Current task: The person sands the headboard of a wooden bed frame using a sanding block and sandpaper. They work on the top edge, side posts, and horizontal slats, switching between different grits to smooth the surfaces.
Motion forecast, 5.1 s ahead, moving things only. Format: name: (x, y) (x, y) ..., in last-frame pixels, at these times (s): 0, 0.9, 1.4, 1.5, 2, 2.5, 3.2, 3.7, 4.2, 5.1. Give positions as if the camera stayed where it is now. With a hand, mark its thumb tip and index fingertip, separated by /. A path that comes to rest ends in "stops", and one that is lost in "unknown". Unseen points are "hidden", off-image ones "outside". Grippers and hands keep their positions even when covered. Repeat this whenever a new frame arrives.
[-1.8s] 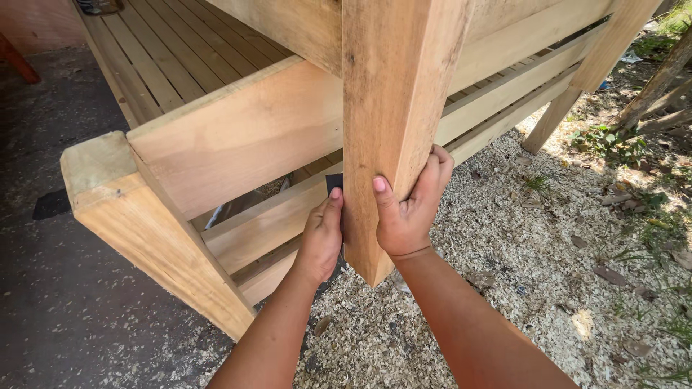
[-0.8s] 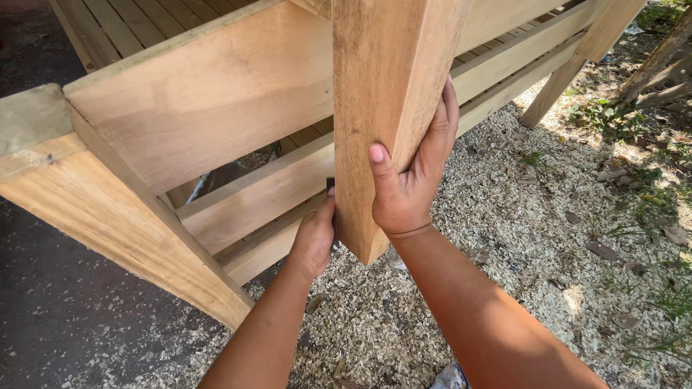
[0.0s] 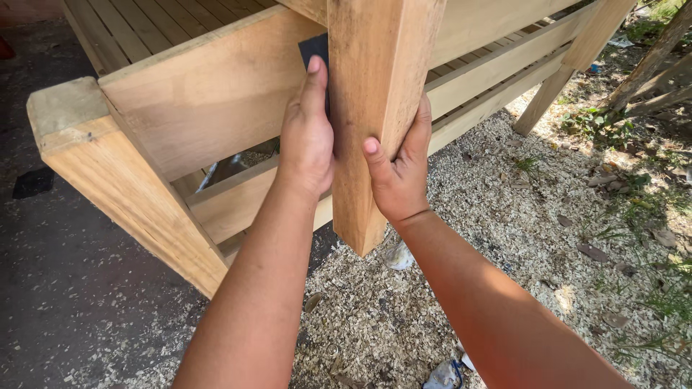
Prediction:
sandpaper sheet, black with tan backing: (318, 70) (344, 223) (325, 121) (341, 195) (351, 154) (347, 152) (352, 228) (363, 220) (347, 232) (355, 151)
left hand: (311, 50)/(360, 65) (359, 228)/(344, 197) (386, 158)/(409, 109) (368, 228)/(396, 187) (379, 195)/(405, 151) (376, 204)/(400, 162) (378, 251)/(402, 213) (377, 251)/(390, 212) (364, 268)/(386, 231) (375, 197)/(402, 158)
right hand: (356, 125)/(415, 60) (412, 125)/(370, 121) (472, 105)/(404, 116) (461, 122)/(416, 131) (437, 134)/(409, 138) (427, 155)/(402, 159) (419, 187)/(403, 188) (424, 195)/(406, 199) (421, 201)/(406, 201) (429, 173)/(399, 180)

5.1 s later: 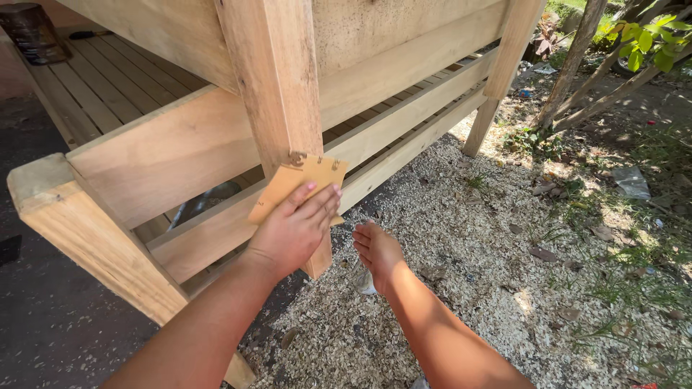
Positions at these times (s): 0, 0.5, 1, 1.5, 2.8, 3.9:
sandpaper sheet, black with tan backing: (299, 190) (292, 168) (311, 218) (296, 167) (334, 239) (319, 173)
left hand: (321, 227)/(341, 191) (311, 211)/(333, 176) (321, 258)/(341, 224) (320, 214)/(338, 173) (299, 217)/(275, 179) (266, 142)/(244, 131)
right hand: (363, 201)/(344, 210) (367, 141)/(342, 151) (371, 158)/(358, 169) (375, 163)/(359, 174) (305, 244)/(310, 198) (314, 182)/(310, 130)

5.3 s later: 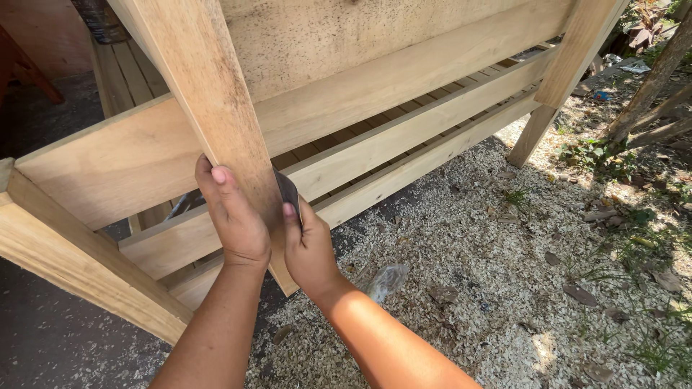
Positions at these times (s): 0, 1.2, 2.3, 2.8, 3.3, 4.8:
sandpaper sheet, black with tan backing: (288, 200) (281, 162) (316, 247) (309, 234) (313, 235) (307, 173)
left hand: (213, 169)/(211, 146) (222, 173)/(216, 149) (233, 173)/(230, 150) (236, 171)/(230, 150) (264, 169)/(224, 149) (275, 152)/(218, 128)
right hand: (280, 189)/(273, 166) (265, 134)/(244, 131) (291, 227)/(283, 239) (279, 205)/(268, 206) (289, 207)/(275, 214) (286, 157)/(279, 153)

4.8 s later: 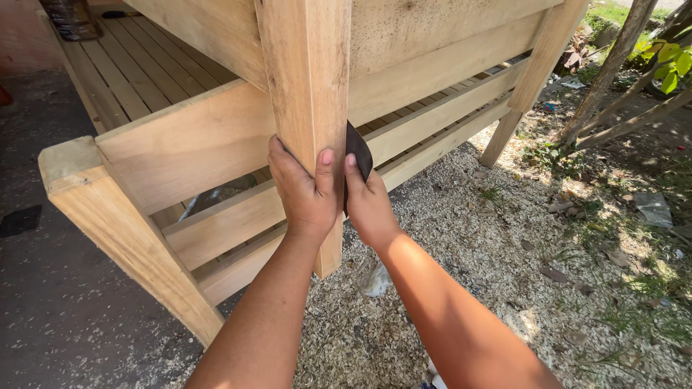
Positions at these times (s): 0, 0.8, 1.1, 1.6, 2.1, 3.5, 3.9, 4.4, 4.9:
sandpaper sheet, black with tan backing: (356, 160) outside outside hidden hidden outside outside (333, 59) outside
left hand: (334, 139)/(272, 119) outside outside outside unknown
right hand: (343, 143)/(325, 143) outside outside unknown

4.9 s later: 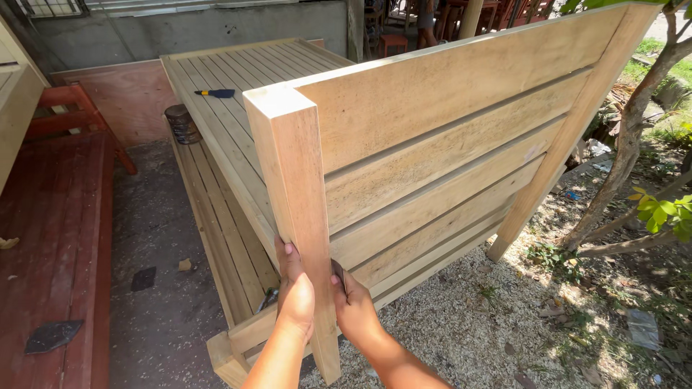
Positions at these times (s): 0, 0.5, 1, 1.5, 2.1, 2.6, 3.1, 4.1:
sandpaper sheet, black with tan backing: (338, 278) (386, 267) (370, 127) (212, 117) (247, 233) (208, 112) (251, 315) (195, 206)
left hand: (284, 249)/(280, 239) (372, 270)/(314, 242) (352, 156)/(388, 121) (289, 142)/(284, 95) (292, 243)/(297, 201) (275, 138)/(264, 100) (288, 292)/(271, 279) (244, 206)/(221, 159)
right hand: (331, 270)/(325, 256) (401, 246)/(397, 239) (424, 201)/(415, 186) (407, 201)/(397, 188) (358, 221)/(349, 195) (336, 220)/(323, 174) (325, 225)/(311, 187) (323, 223)/(308, 186)

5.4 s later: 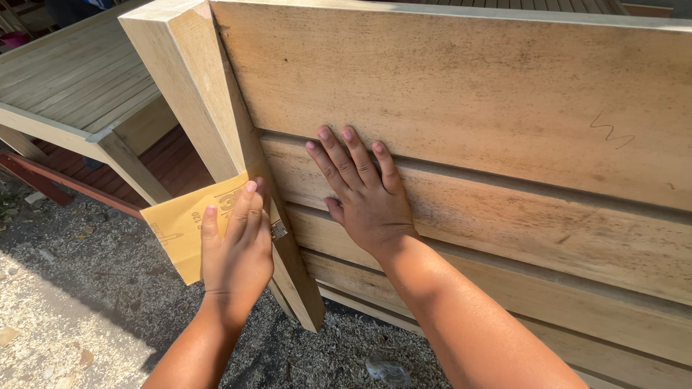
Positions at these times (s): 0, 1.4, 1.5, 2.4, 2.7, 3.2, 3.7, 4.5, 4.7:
sandpaper sheet, black with tan backing: (208, 227) (475, 172) (393, 96) (355, 106) (340, 77) (333, 52) (343, 54) (349, 141) (354, 81)
left hand: (256, 240)/(258, 201) (211, 126)/(186, 108) (214, 99)/(202, 67) (226, 91)/(216, 47) (225, 91)/(216, 52) (205, 92)/(209, 55) (229, 90)/(214, 51) (225, 83)/(222, 48) (220, 82)/(218, 44)
right hand: (326, 195)/(310, 143) (431, 219)/(486, 177) (384, 147)/(396, 84) (313, 124)/(301, 83) (297, 93)/(279, 55) (288, 79)/(270, 32) (299, 92)/(284, 48) (311, 143)/(297, 105) (308, 101)/(294, 56)

